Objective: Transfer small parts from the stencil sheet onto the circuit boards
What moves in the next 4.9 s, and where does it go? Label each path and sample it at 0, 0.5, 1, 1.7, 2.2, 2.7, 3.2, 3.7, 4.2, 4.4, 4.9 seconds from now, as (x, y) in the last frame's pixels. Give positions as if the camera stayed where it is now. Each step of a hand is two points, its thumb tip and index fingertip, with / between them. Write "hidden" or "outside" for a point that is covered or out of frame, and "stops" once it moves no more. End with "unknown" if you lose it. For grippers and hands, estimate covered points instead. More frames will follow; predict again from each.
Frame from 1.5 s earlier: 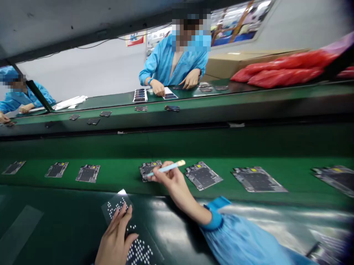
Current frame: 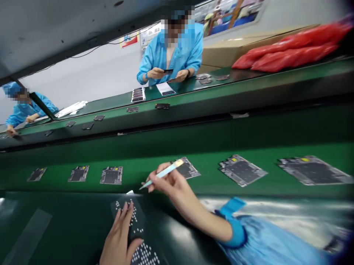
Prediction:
light blue tweezers with yellow end: (163, 174) (154, 208) (154, 216) (144, 159) (150, 160) (168, 155) (155, 206) (161, 220) (159, 164) (145, 156) (152, 157)
left hand: (131, 232)/(130, 206) (135, 226)/(135, 208) (135, 229)/(135, 214) (139, 188)/(135, 184) (142, 183)/(140, 183) (149, 181)/(147, 181) (142, 232)/(138, 224) (143, 232)/(144, 225) (141, 220)/(135, 216) (137, 187)/(132, 182) (147, 184)/(143, 177)
right hand: (152, 176)/(160, 175) (143, 212)/(148, 213) (143, 221)/(147, 224) (134, 160)/(142, 159) (141, 161)/(149, 159) (156, 151)/(165, 155) (146, 209)/(149, 208) (152, 223)/(154, 225) (146, 166)/(155, 165) (136, 155)/(145, 155) (143, 158)/(150, 157)

